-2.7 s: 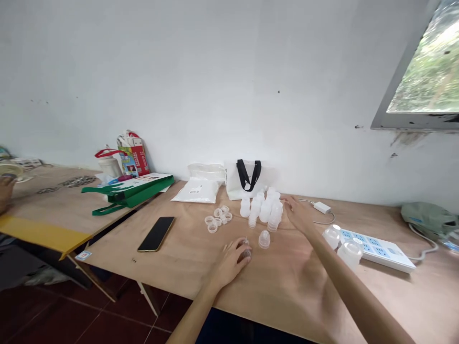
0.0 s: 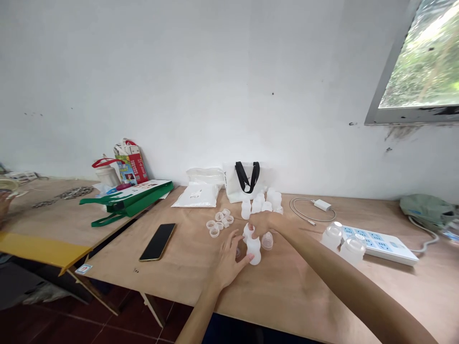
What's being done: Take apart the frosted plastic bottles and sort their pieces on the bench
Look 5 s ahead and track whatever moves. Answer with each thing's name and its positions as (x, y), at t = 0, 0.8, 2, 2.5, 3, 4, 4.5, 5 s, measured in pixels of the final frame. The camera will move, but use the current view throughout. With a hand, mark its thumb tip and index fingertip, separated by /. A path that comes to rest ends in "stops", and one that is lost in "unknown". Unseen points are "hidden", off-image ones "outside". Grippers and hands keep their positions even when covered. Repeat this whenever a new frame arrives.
clear dome cap: hidden (261, 219) (278, 261) (277, 252) (272, 256) hidden hidden hidden
plastic screw ring: (214, 231) (214, 231) (214, 231) (214, 231) (214, 231) (214, 231) (219, 239) (223, 246)
plastic screw ring: (211, 226) (211, 226) (211, 226) (211, 226) (211, 226) (211, 226) (214, 225) (226, 239)
left hand: (250, 255)/(245, 239) (255, 266)/(245, 237) (242, 259)/(242, 237) (243, 259)/(242, 250) (243, 259)/(241, 254) (236, 254)/(230, 241) (222, 234)/(221, 226) (227, 251)/(227, 237)
right hand: (254, 240)/(252, 233) (259, 225)/(258, 228) (276, 266)/(275, 241) (279, 254)/(277, 251) (275, 264)/(271, 245) (268, 248)/(263, 245) (271, 248)/(267, 248) (272, 247)/(267, 248)

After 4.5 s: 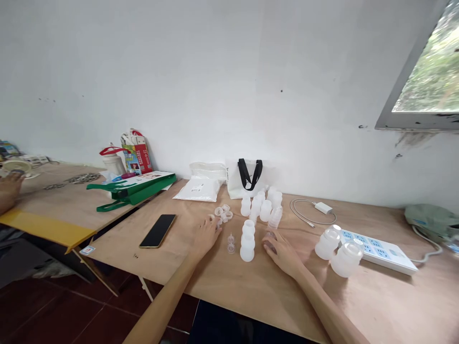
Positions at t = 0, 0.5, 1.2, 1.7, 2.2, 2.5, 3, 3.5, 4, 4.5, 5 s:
frosted plastic bottle: (247, 249) (247, 249) (247, 249) (247, 249) (247, 249) (247, 249) (247, 249) (247, 250) (257, 247) (258, 241) (258, 241)
plastic screw ring: (216, 232) (220, 239) (219, 240) (218, 243) (223, 246) (223, 247) (225, 251) (233, 249) (238, 250) (243, 253) (240, 246)
plastic screw ring: (212, 219) (224, 233) stops
clear silicone nipple: (231, 248) (231, 248) (231, 248) (231, 248) (231, 248) (231, 248) (231, 248) (237, 246) (241, 247) (251, 256) (262, 252)
left hand: (220, 228)/(219, 220) (224, 245)/(224, 231) (222, 243)/(223, 233) (224, 246)/(224, 232) (224, 254)/(230, 235) (224, 255)/(231, 240) (226, 262)/(228, 254) (239, 251)/(239, 245) (242, 253)/(243, 243) (248, 252)/(247, 255) (242, 238)/(245, 239)
right hand: (267, 245)/(263, 245) (268, 245)/(263, 245) (268, 242)/(262, 240) (267, 243)/(262, 235) (262, 240)/(262, 226) (266, 237)/(263, 227) (271, 236)/(268, 226) (254, 245)/(250, 242) (262, 240)/(259, 237) (257, 263)/(250, 253) (264, 252)/(262, 248)

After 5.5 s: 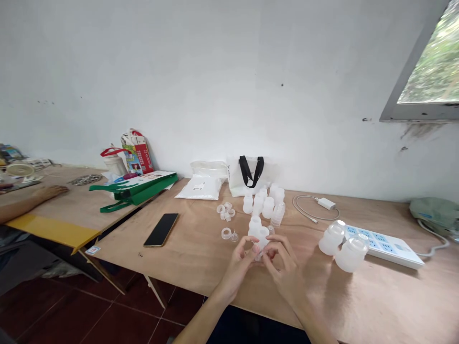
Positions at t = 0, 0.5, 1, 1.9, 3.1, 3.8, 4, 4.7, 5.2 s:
frosted plastic bottle: (263, 238) (263, 238) (263, 238) (263, 238) (262, 260) (251, 256) (249, 257) (242, 257) (248, 261)
plastic screw ring: (256, 249) (262, 257) (269, 257) (254, 250) (269, 247) (264, 253) (264, 258) (255, 253) (261, 256)
clear silicone nipple: (263, 252) (265, 257) (272, 258) (254, 252) (271, 246) (270, 252) (268, 258) (260, 252) (266, 254)
left hand: (259, 245)/(259, 244) (266, 255)/(261, 255) (268, 254)/(259, 259) (250, 246)/(252, 253) (272, 272)/(273, 242) (262, 270)/(261, 246) unknown
right hand: (266, 253)/(265, 255) (264, 254)/(264, 256) (265, 255)/(266, 263) (258, 258)/(255, 245) (273, 256)/(266, 240) (265, 256)/(261, 252) (265, 247)/(263, 259) (257, 263)/(252, 246) (264, 260)/(258, 253)

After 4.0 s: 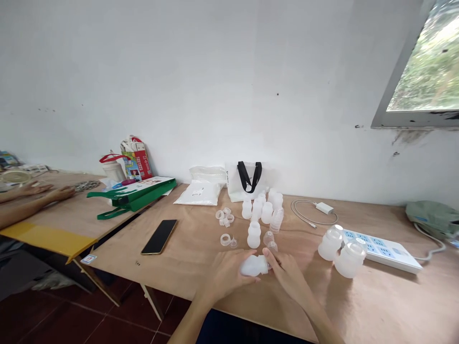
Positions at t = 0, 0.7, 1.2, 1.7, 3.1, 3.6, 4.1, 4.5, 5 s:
clear dome cap: (273, 247) (273, 247) (273, 247) (273, 247) (273, 247) (274, 256) (270, 257) (272, 259) (273, 265)
plastic screw ring: (263, 264) (254, 259) (260, 261) (257, 261) (248, 249) (260, 251) (262, 258) (263, 259) (266, 264)
clear silicone nipple: (268, 264) (260, 258) (266, 260) (263, 259) (248, 245) (265, 247) (269, 257) (270, 259) hidden
right hand: (264, 253)/(262, 265) (257, 269)/(251, 252) (263, 266)/(258, 259) (256, 265)/(249, 254) (274, 262)/(280, 273) (275, 256)/(273, 251) (276, 258)/(276, 251) (273, 267)/(276, 264) (272, 270)/(274, 263)

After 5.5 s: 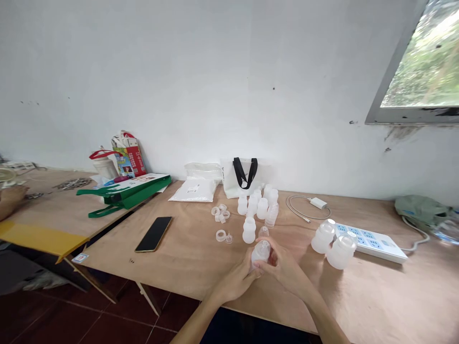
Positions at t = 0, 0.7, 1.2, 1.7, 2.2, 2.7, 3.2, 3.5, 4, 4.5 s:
frosted plastic bottle: (260, 256) (315, 247) (321, 248) (328, 248) stops
clear dome cap: (263, 248) (322, 235) (329, 236) (336, 236) stops
left hand: (263, 271)/(264, 253) (268, 282)/(273, 265) (268, 281)/(273, 265) (268, 281)/(273, 266) (253, 267)/(258, 255) (254, 265)/(257, 251) (254, 264)/(257, 251) (254, 265)/(257, 251) (254, 265)/(257, 252) (239, 246)/(244, 236)
right hand: (257, 261)/(256, 246) (316, 236)/(321, 224) (326, 238)/(324, 225) (334, 237)/(332, 225) (263, 259)/(256, 256) (259, 266)/(248, 254) (259, 267)/(247, 256) stops

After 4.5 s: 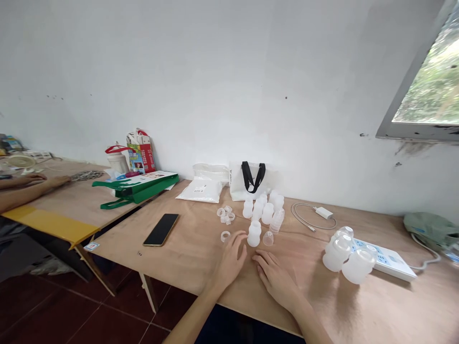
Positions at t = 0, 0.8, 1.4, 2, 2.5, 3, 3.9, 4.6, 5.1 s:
plastic screw ring: (225, 236) (228, 251) (231, 263) (245, 249) (257, 254) (249, 246) (261, 259) (269, 259) (258, 254)
clear silicone nipple: (234, 241) (234, 243) (248, 260) (261, 252) (262, 258) (263, 262) (264, 260) (271, 260) (259, 253)
left hand: (244, 248)/(250, 238) (235, 245)/(237, 243) (238, 275)/(240, 252) (249, 250)/(252, 247) (259, 254)/(268, 251) (251, 244)/(258, 243) (264, 259)/(272, 256) (268, 260)/(275, 255) (261, 253)/(266, 250)
right hand: (262, 269)/(252, 261) (261, 268)/(252, 262) (259, 272)/(245, 256) (263, 256)/(254, 250) (262, 258)/(259, 259) (265, 260)/(264, 264) (262, 260)/(258, 253) (263, 258)/(264, 257) (261, 256)/(257, 250)

